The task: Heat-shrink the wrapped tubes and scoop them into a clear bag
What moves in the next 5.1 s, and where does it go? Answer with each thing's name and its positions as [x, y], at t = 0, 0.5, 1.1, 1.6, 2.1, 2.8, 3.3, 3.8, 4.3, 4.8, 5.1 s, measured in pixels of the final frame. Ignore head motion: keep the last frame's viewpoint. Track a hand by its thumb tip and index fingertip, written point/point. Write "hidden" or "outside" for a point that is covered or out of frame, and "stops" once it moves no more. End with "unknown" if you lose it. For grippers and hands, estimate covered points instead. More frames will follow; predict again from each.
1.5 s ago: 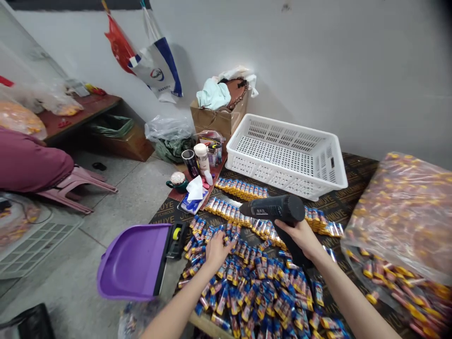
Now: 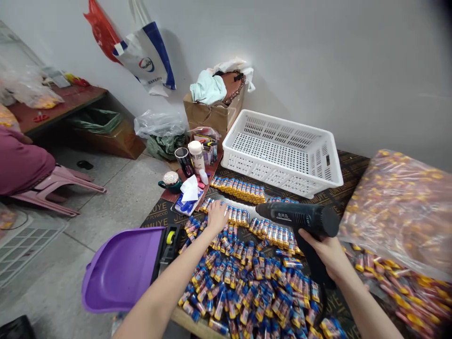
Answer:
black heat gun: [305, 223] [322, 229] [295, 224] [266, 210] [234, 199] [306, 228] [325, 233] [294, 220] [287, 222] [262, 208] [235, 203]
left hand: [228, 213]/[226, 207] [242, 217]/[241, 213] [229, 261]/[234, 256] [208, 265]/[214, 259] [201, 267]/[206, 264] [232, 220]/[236, 215] [244, 229]/[243, 227] [229, 224]/[228, 225] [222, 209]/[212, 198] [216, 223]/[212, 212] [205, 235]/[203, 225]
right hand: [299, 228]/[300, 218] [317, 233]/[315, 229] [292, 231]/[289, 225] [261, 219]/[261, 212] [230, 208]/[231, 203] [302, 236]/[302, 225] [319, 239]/[319, 230] [289, 227]/[289, 221] [282, 230]/[282, 226] [257, 216]/[257, 209] [231, 210]/[232, 204]

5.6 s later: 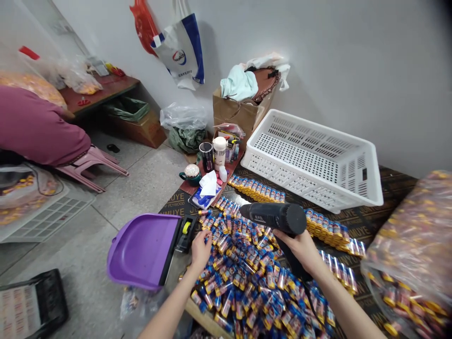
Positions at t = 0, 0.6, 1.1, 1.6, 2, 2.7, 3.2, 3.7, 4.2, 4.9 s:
black heat gun: [280, 221] [351, 258] [332, 245] [281, 218] [261, 208] [303, 265] [377, 291] outside [404, 288] outside
left hand: [209, 236]/[212, 234] [249, 218]/[244, 212] [266, 254]/[268, 246] [226, 264]/[231, 265] [209, 272]/[213, 271] [207, 280]/[212, 278] [228, 309]/[229, 303] outside outside [306, 268]/[300, 268]
right hand: [273, 231]/[273, 224] [342, 263]/[340, 251] [326, 252]/[322, 245] [278, 227]/[276, 219] [256, 216]/[257, 211] [301, 278]/[298, 264] [374, 308]/[361, 284] outside [416, 307]/[387, 284] outside

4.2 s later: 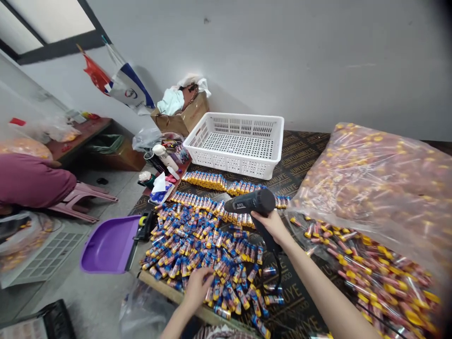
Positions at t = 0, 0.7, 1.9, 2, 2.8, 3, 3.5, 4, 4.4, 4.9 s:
black heat gun: [255, 206] [326, 237] [256, 208] [283, 217] [372, 269] [352, 259] [299, 227] [248, 207] [231, 201] [300, 228]
left hand: [212, 272]/[216, 271] [226, 222]/[225, 224] [201, 232]/[198, 227] [207, 228]/[206, 225] [268, 237]/[265, 234] [262, 225]/[256, 213] [252, 263]/[255, 261] [217, 260]/[223, 260] [202, 252]/[206, 251] [221, 257]/[225, 257]
right hand: [253, 214]/[253, 209] [314, 242]/[320, 236] [252, 215]/[254, 210] [277, 224]/[280, 217] [366, 276]/[364, 271] [344, 265]/[345, 257] [295, 233]/[296, 224] [245, 212]/[247, 207] [227, 207]/[231, 203] [295, 235]/[297, 226]

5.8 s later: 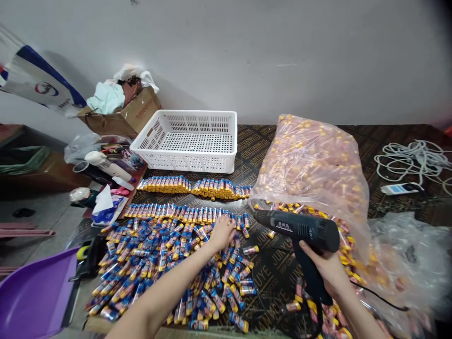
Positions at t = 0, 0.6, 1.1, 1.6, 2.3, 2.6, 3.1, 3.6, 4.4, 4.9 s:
black heat gun: [305, 234] [280, 231] [252, 220] [292, 229] [224, 217] [212, 218] [264, 246] [250, 253] [215, 232] [211, 222]
left hand: [236, 231]/[235, 227] [229, 244]/[233, 238] [207, 220]/[202, 212] [210, 227]/[205, 219] [176, 241]/[180, 240] [185, 224]/[184, 207] [189, 228]/[188, 214] [172, 253]/[167, 241] outside [116, 330]/[121, 323]
right hand: [299, 241]/[299, 237] [275, 239]/[277, 228] [248, 229]/[252, 219] [282, 236]/[288, 229] [219, 225]/[223, 217] [206, 226]/[212, 217] [257, 260]/[260, 252] [247, 267]/[247, 247] [207, 245]/[214, 232] [202, 231]/[211, 223]

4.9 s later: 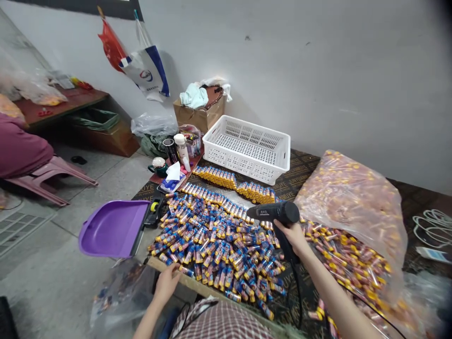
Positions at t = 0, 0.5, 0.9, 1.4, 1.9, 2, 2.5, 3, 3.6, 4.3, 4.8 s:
black heat gun: [279, 217] [250, 196] [226, 183] [272, 203] [257, 196] [249, 192] [219, 178] [225, 190] [259, 220] [311, 248] [352, 270]
left hand: [180, 271]/[181, 268] [176, 256]/[177, 253] [175, 244]/[176, 244] [215, 201]/[215, 200] [215, 201]/[212, 198] [207, 205]/[205, 204] [180, 230]/[181, 231] [180, 237]/[181, 237] [184, 258]/[184, 257] [230, 338]/[227, 334] outside
right hand: [274, 220]/[274, 218] [247, 200]/[247, 201] [223, 187]/[224, 186] [267, 205]/[269, 203] [255, 200]/[255, 198] [246, 196]/[246, 194] [215, 181]/[216, 180] [222, 196]/[223, 193] [254, 228]/[254, 221] unknown

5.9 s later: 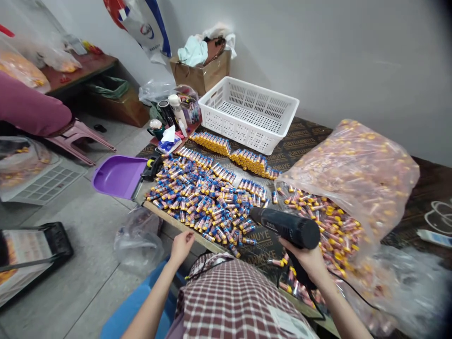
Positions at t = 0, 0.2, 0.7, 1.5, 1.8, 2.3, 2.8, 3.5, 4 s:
black heat gun: [292, 233] [298, 252] [288, 233] [285, 221] [307, 212] [326, 157] [321, 154] [325, 169] [316, 164]
left hand: [194, 237]/[195, 236] [197, 237]/[198, 236] [195, 246]/[196, 244] [195, 251]/[194, 250] [198, 239]/[198, 238] [203, 219]/[203, 220] [261, 193]/[264, 191] [308, 219]/[311, 207] [302, 213]/[304, 205]
right hand: [282, 241]/[285, 230] [287, 260]/[289, 246] [277, 241]/[281, 233] [278, 228]/[281, 220] [296, 215]/[301, 209] [316, 158]/[316, 162] [314, 154]/[314, 159] [317, 171]/[318, 170] [309, 166]/[308, 167]

